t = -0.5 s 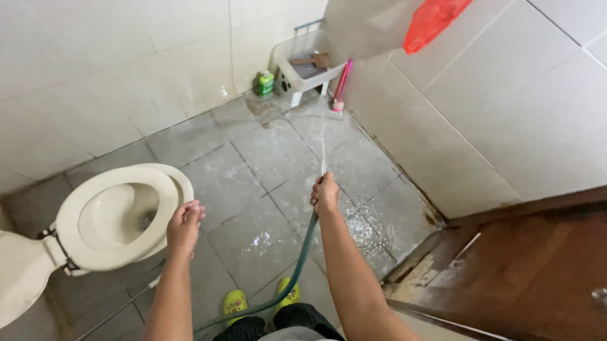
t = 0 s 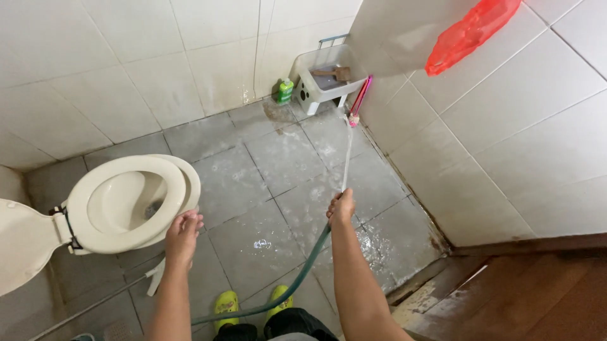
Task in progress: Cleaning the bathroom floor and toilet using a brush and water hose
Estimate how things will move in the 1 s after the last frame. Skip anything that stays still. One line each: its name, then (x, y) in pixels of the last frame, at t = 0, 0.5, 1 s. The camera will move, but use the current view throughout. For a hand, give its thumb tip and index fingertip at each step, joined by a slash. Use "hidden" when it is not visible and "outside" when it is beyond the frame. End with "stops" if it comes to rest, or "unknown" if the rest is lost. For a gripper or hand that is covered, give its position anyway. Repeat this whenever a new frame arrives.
green water hose: (311, 260) (300, 245) (209, 256)
left hand: (196, 215)/(196, 212) (206, 231)/(205, 227) (227, 265)/(215, 256)
right hand: (343, 190)/(336, 196) (301, 175)/(295, 182) (174, 213)/(165, 201)

